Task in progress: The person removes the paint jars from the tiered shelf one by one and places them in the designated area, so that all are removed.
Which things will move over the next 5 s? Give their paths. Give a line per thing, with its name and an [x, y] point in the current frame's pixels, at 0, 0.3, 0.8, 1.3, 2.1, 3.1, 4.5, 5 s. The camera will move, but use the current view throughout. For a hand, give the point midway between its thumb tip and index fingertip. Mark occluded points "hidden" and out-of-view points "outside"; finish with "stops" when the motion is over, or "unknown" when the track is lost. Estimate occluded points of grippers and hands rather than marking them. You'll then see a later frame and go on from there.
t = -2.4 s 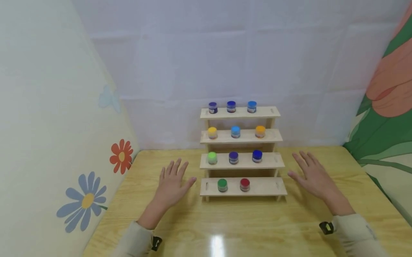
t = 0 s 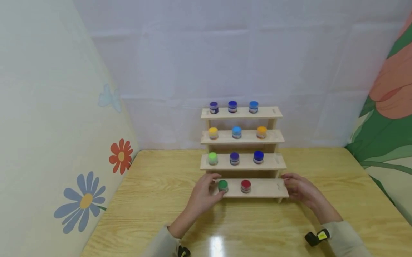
dark green-lidded paint jar: [223, 186] [223, 186] [223, 186] [222, 186] [210, 187] [191, 174] [191, 168] [191, 169]
left hand: [209, 183] [210, 184] [212, 184] [212, 185] [201, 185] [181, 171] [181, 164] [180, 162]

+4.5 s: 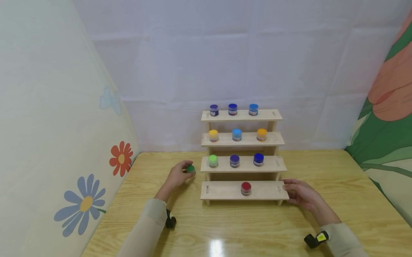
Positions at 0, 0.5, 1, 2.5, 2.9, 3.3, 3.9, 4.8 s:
red-lidded paint jar: [246, 188] [246, 188] [246, 188] [246, 188] [246, 188] [246, 187] [246, 188] [225, 190]
left hand: [181, 166] [180, 165] [195, 171] [232, 185] [233, 185] [235, 186] [235, 186] [215, 189]

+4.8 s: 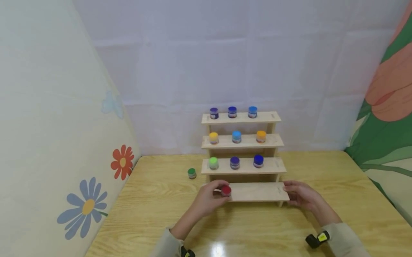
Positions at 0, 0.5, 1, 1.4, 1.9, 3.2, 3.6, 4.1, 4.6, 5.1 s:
red-lidded paint jar: [226, 191] [212, 191] [200, 188] [192, 185] [186, 182] [181, 174] stops
left hand: [216, 190] [202, 189] [191, 186] [182, 182] [176, 179] [171, 171] [171, 171] [171, 170] [176, 161] [188, 160]

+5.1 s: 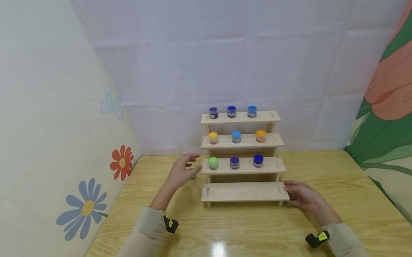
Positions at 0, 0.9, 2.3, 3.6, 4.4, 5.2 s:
lime green-lidded paint jar: [213, 163] [213, 163] [198, 166] [175, 174] [172, 174] [171, 174]
left hand: [188, 160] [203, 160] [188, 164] [164, 171] [161, 171] [161, 170]

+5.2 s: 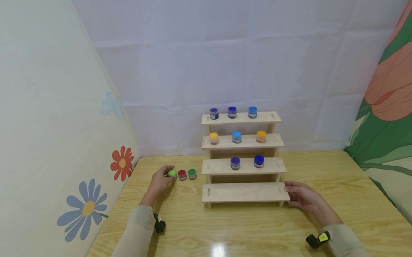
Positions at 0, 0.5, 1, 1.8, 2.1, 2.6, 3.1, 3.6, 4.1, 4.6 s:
purple-lidded paint jar: [235, 163] [235, 163] [235, 163] [235, 163] [235, 163] [235, 163] [235, 163] [235, 163] [230, 164] [215, 169]
left hand: [161, 171] [164, 162] [177, 159] [200, 161] [207, 161] [217, 160] [222, 160] [223, 160] [219, 162] [205, 167]

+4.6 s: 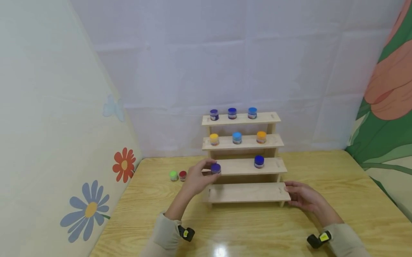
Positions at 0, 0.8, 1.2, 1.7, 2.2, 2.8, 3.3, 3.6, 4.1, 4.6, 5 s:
purple-lidded paint jar: [216, 169] [196, 176] [192, 179] [192, 183] [193, 185] stops
left hand: [205, 168] [186, 174] [182, 176] [182, 180] [182, 183] [181, 174] [195, 164] [205, 162] [221, 161] [233, 159] [240, 158]

